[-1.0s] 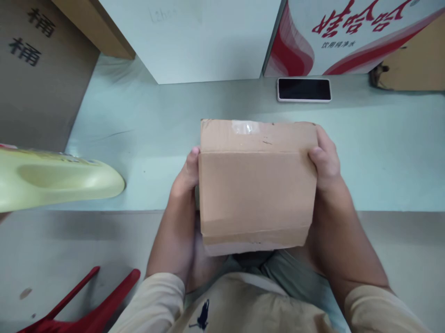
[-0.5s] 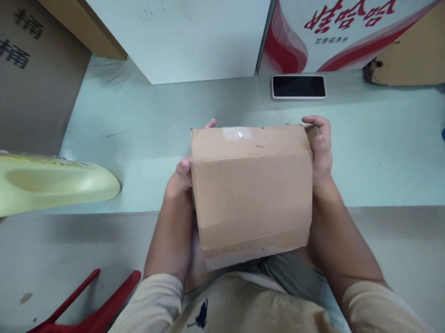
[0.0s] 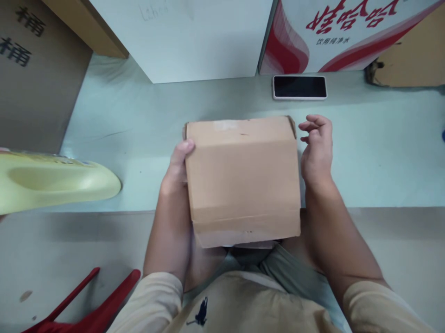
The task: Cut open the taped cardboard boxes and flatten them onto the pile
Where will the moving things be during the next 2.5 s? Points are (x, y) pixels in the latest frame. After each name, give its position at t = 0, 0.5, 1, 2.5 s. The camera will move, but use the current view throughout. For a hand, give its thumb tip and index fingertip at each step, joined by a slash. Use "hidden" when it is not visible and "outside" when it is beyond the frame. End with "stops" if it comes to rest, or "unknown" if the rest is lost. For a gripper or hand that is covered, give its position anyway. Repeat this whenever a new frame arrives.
brown cardboard box with tape patch: (243, 182) (231, 145) (229, 145) (226, 158)
left hand: (195, 139)/(208, 138) (146, 123)/(170, 130) (149, 123)/(173, 125) (129, 126)/(178, 114)
right hand: (314, 130)/(306, 119) (267, 156)/(279, 128) (300, 136)/(305, 129) (290, 143)/(284, 144)

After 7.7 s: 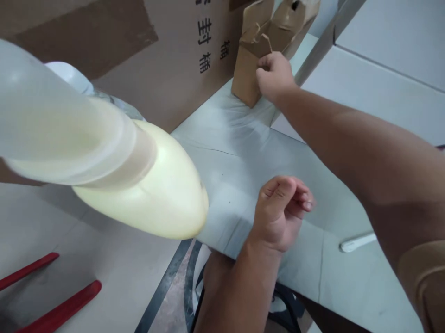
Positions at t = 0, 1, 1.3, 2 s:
left hand: (295, 175)/(303, 199) (426, 236)/(379, 193) (435, 237)/(381, 197) (405, 222)/(360, 223)

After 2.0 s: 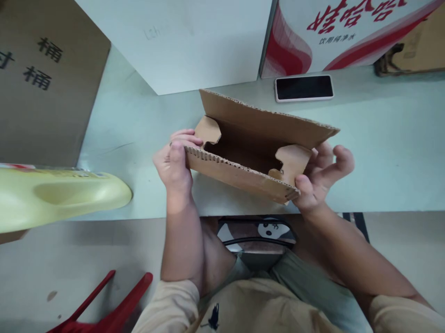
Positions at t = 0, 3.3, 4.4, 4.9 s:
brown cardboard box with taped seam: (254, 148) (238, 156) (247, 174) (252, 175)
white utility knife: (287, 158) (287, 158) (313, 121) (328, 164)
left hand: (169, 140)/(197, 152) (225, 155)/(225, 133) (229, 160)/(219, 135) (229, 166)/(235, 139)
right hand: (297, 182)/(329, 149) (258, 179)/(244, 154) (312, 134)/(317, 123) (303, 156)/(294, 138)

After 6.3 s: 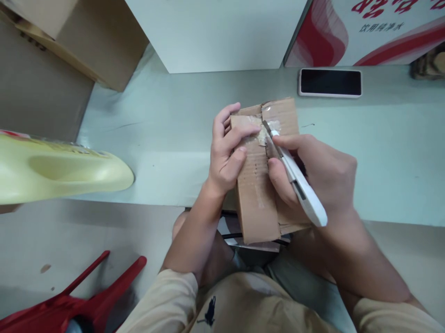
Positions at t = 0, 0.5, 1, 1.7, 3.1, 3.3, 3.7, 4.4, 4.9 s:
white utility knife: (297, 176) (308, 181) (298, 179) (301, 178) (310, 182) (312, 183) (315, 188) (341, 208) (342, 215)
left hand: (247, 159)/(256, 132) (243, 159)/(252, 132) (245, 164)/(253, 133) (244, 158)/(254, 132) (244, 158)/(253, 135) (243, 159)/(254, 135) (242, 157)/(252, 135) (246, 161)/(255, 130) (254, 181)/(262, 143)
right hand: (276, 159)/(270, 147) (279, 163)/(271, 152) (274, 160)/(264, 149) (278, 161)/(267, 151) (279, 160)/(269, 151) (281, 162)/(271, 153) (284, 167)/(272, 154) (296, 178)/(282, 167) (299, 187)/(281, 180)

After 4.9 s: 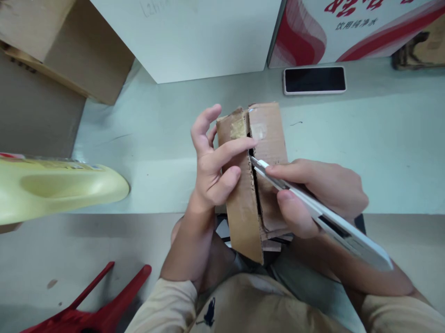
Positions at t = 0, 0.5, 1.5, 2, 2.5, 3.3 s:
brown cardboard box with taped seam: (254, 178) (253, 174) (222, 159) (212, 154) (256, 133) (271, 114)
white utility knife: (321, 215) (293, 172) (273, 141) (272, 139) (274, 153) (277, 176)
left hand: (238, 186)/(245, 147) (236, 169)/(246, 146) unknown

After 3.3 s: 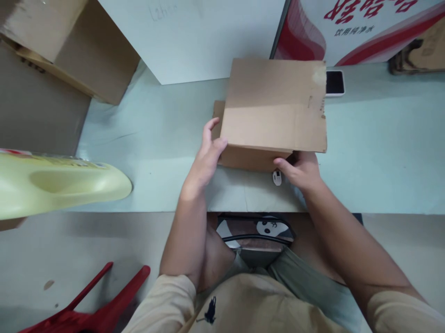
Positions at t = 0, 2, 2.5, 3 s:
brown cardboard box with taped seam: (271, 116) (244, 148) (226, 134) (234, 133)
right hand: (270, 159)/(274, 146) (312, 144)/(290, 131) (330, 128)/(312, 140) (347, 124)/(310, 130)

